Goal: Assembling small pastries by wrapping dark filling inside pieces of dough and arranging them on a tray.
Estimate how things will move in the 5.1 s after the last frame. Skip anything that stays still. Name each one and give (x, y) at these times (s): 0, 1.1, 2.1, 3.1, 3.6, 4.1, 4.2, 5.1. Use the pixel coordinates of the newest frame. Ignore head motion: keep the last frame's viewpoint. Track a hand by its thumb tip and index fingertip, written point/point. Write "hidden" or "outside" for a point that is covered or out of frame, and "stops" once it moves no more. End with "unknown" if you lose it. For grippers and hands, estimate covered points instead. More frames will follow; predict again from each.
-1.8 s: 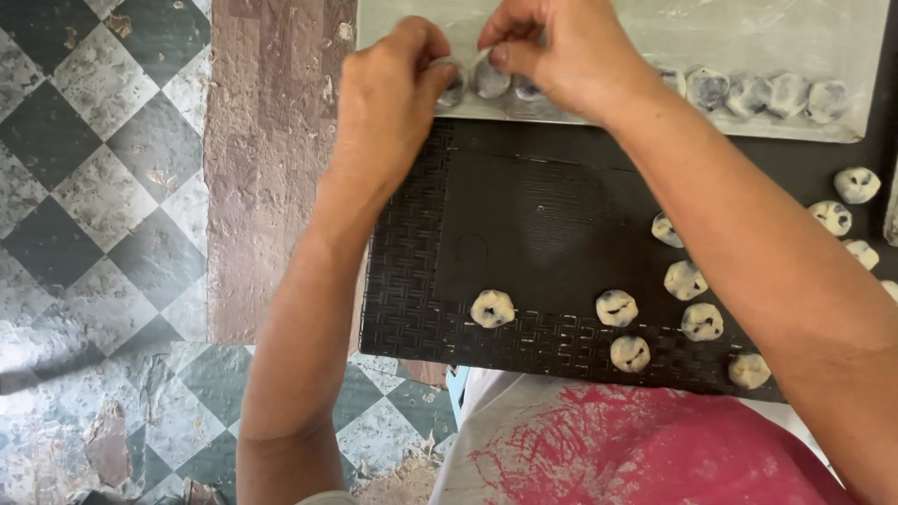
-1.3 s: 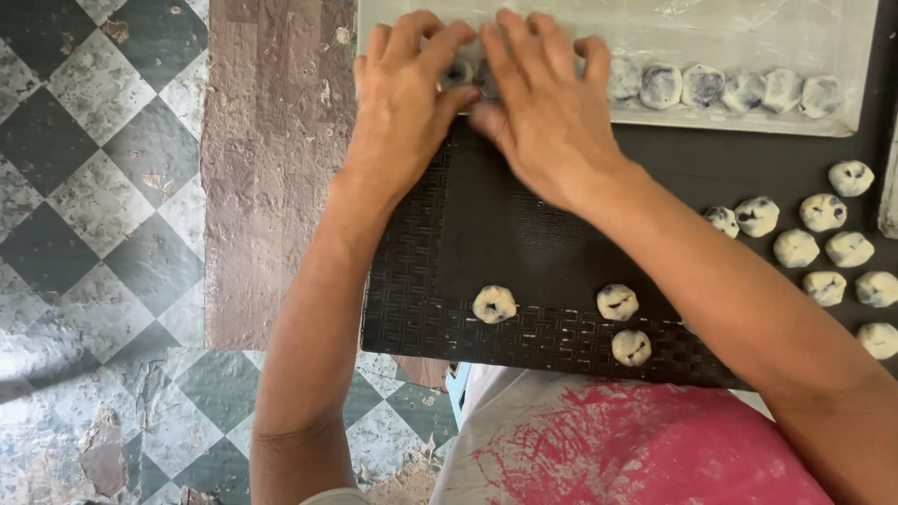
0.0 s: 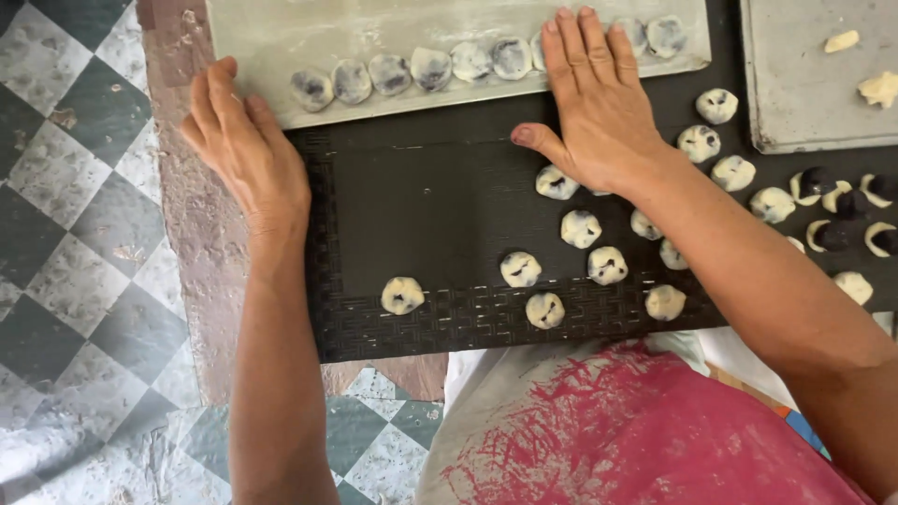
filled dough pastry: (401, 295) (401, 295) (401, 295) (389, 304) (400, 316) (266, 93) (262, 89) (291, 98)
left hand: (244, 105)/(231, 63) (248, 93)/(228, 58) (200, 130)/(183, 99) (231, 132)/(204, 95) (222, 136)/(206, 103) (240, 101)/(210, 65) (267, 99)/(218, 53) (224, 98)/(209, 63)
right hand: (512, 129)/(546, 27) (310, 178)/(320, 59) (361, 242)/(354, 236) (394, 370)/(358, 295) (396, 324)/(388, 309) (282, 71)/(269, 75) (313, 53)/(306, 52) (322, 162)/(313, 48)

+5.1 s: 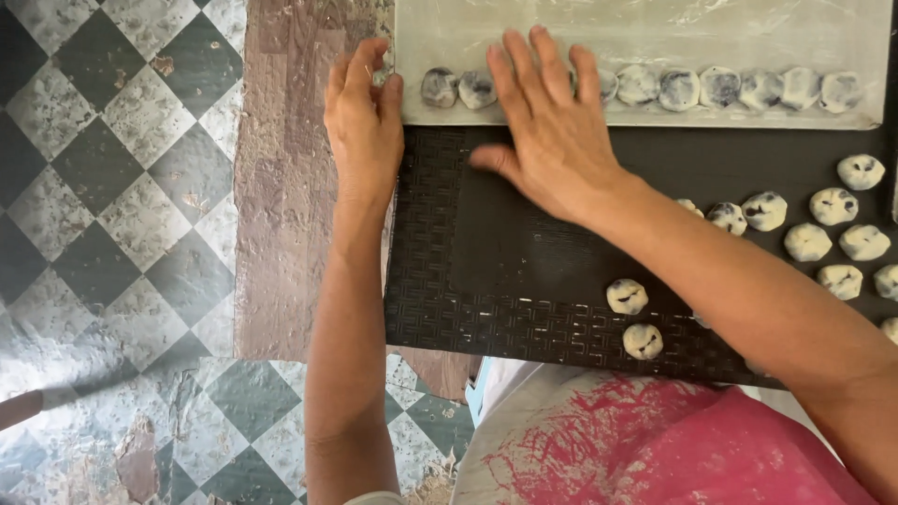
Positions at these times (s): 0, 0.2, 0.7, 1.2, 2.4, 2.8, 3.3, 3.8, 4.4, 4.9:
filled dough pastry: (626, 296) (626, 296) (626, 296) (655, 295) (810, 23) (831, 35) hidden hidden (826, 41) (815, 43)
filled dough pastry: (686, 209) (686, 209) (686, 212) (686, 216) (872, 18) (870, 37) (894, 32) (863, 43) (858, 43) (846, 45)
left hand: (388, 82)/(387, 47) (393, 84)/(394, 61) (404, 100)/(386, 36) (682, 306)/(680, 278) (828, 6)/outside (847, 26)/(852, 3) (856, 59)/(883, 12) (859, 40)/outside (825, 54)/(840, 23) (858, 36)/(890, 4)
right hand: (468, 158)/(494, 49) (435, 175)/(467, 55) (461, 101)/(458, 20) (695, 223)/(709, 197) outside (879, 23)/(887, 13) outside (877, 57)/(887, 51) (891, 42)/outside (800, 109)/(856, 14)

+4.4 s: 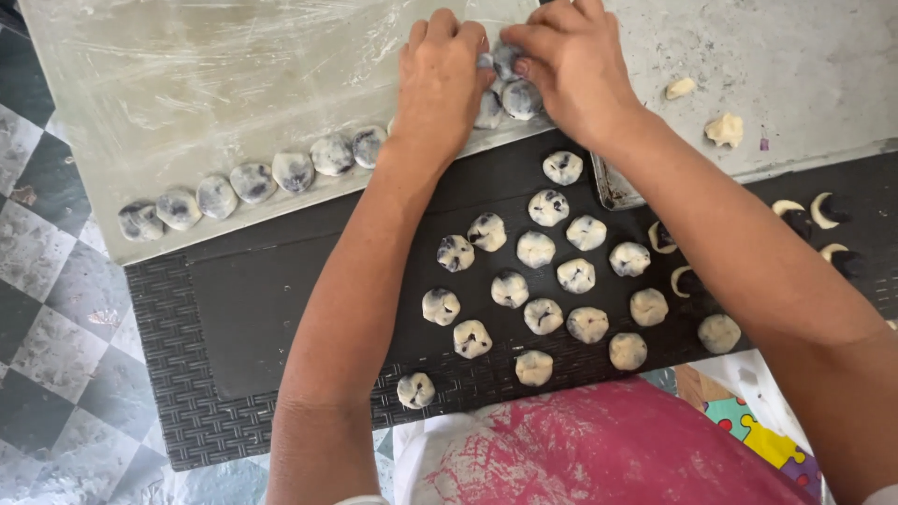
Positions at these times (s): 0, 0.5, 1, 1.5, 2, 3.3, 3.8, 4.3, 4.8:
filled dough pastry: (484, 65) (475, 70) (466, 76) stops
filled dough pastry: (455, 252) (455, 252) (456, 259) (389, 85) (407, 94) (363, 123) stops
filled dough pastry: (485, 231) (485, 231) (479, 240) (418, 79) (425, 87) (418, 97) stops
filled dough pastry: (441, 306) (441, 306) (441, 306) (441, 306) (441, 306) (429, 328) (286, 119) (304, 129) (291, 138)
filled dough pastry: (471, 338) (471, 338) (471, 338) (471, 338) (471, 338) (457, 351) (339, 127) (353, 111) (323, 119)
left hand: (491, 74)/(480, 49) (414, 100)/(413, 71) (445, 268)/(438, 256) (377, 82)/(354, 62) (393, 93)/(381, 79) (407, 324)/(403, 326) (294, 134)/(270, 109) (309, 124)/(292, 111) (275, 136)/(254, 97)
right hand: (519, 60)/(505, 33) (438, 157)/(456, 55) (478, 253)/(471, 218) (415, 41)/(425, 49) (419, 68)/(413, 63) (451, 371)/(448, 346) (340, 142)/(324, 130) (337, 99)/(339, 86) (322, 169)/(310, 159)

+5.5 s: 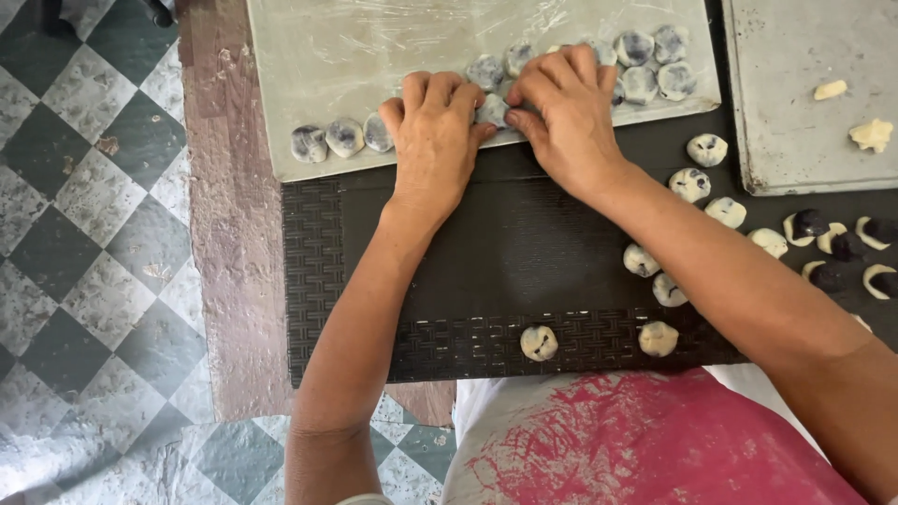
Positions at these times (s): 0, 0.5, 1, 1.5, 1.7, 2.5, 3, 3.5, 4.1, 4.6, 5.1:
filled dough pastry: (539, 342) (539, 342) (539, 342) (539, 342) (539, 342) (552, 360) (405, 85) (395, 85) (395, 85) (407, 79) (418, 85)
filled dough pastry: (641, 260) (641, 260) (641, 260) (641, 260) (641, 260) (645, 270) (427, 43) (423, 48) (423, 48) (454, 49) (446, 84)
left hand: (487, 127)/(478, 99) (497, 87)/(496, 34) (506, 81)/(498, 55) (497, 84)/(488, 58) (480, 73)/(471, 40) (555, 374)/(549, 354) (394, 94)/(389, 81) (355, 138)/(342, 124) (421, 131)/(417, 116) (409, 78)/(388, 66) (428, 98)/(416, 73)
right hand: (507, 113)/(516, 103) (522, 60)/(519, 24) (522, 113)/(555, 41) (484, 124)/(517, 49) (465, 125)/(505, 37) (647, 288)/(659, 268) (438, 59)/(448, 79) (418, 139)/(420, 114) (425, 135)/(428, 103) (451, 42)/(457, 35) (444, 66)/(441, 70)

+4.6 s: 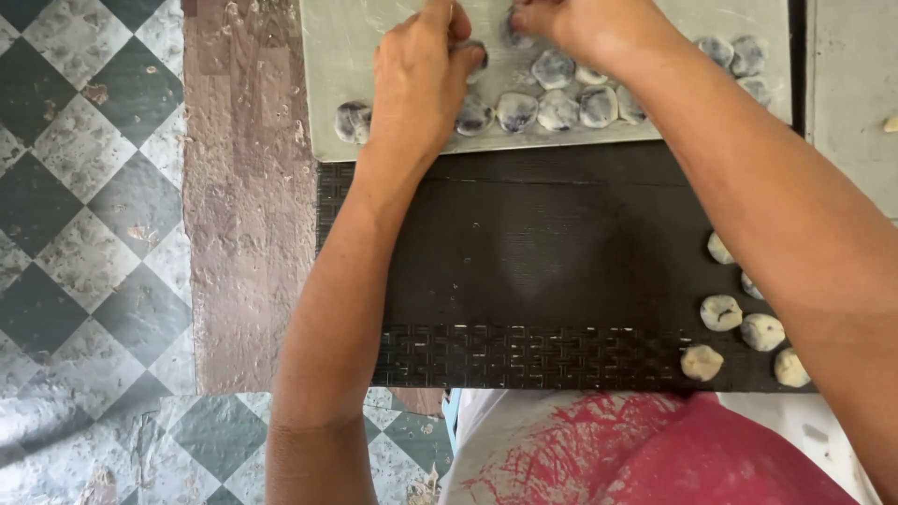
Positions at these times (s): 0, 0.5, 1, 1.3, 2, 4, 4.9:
filled dough pastry: (521, 29) (512, 67) stops
filled dough pastry: (773, 167) (773, 167) (773, 167) (773, 167) (768, 169) hidden (425, 69)
filled dough pastry: (752, 200) (752, 200) (752, 200) (752, 200) (752, 200) (752, 200) (670, 206)
left hand: (476, 57)/(458, 41) (490, 82)/(484, 52) (454, 40)/(444, 5) (402, 36)/(398, 8) (759, 243)/(754, 238) (345, 72)/(338, 49) (261, 58)/(281, 69)
right hand: (519, 20)/(526, 14) (513, 47)/(509, 51) (468, 144)/(499, 51) (427, 150)/(468, 45) (778, 167)/(786, 152) (353, 130)/(383, 56) (661, 220)/(673, 191)

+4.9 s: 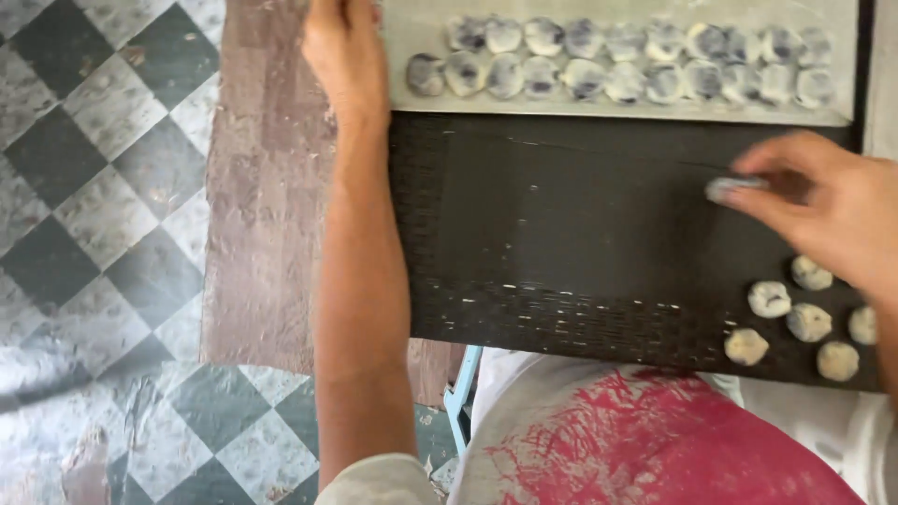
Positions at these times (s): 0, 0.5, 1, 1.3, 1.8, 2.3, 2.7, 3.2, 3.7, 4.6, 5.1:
filled dough pastry: (734, 187) (416, 11) (430, 32) (431, 31) (426, 30) stops
left hand: outside/(368, 14) (428, 8)/outside (436, 34)/(426, 10) (432, 33)/(436, 9) outside/(366, 8) unknown
right hand: (728, 195)/(743, 168) (454, 13)/outside (460, 33)/(457, 14) (459, 34)/(454, 5) (381, 95)/(409, 3) (382, 97)/(423, 13) (425, 115)/(470, 13) (513, 104)/(571, 4) (628, 95)/(677, 12) (820, 88)/(879, 3) (688, 94)/(743, 10)

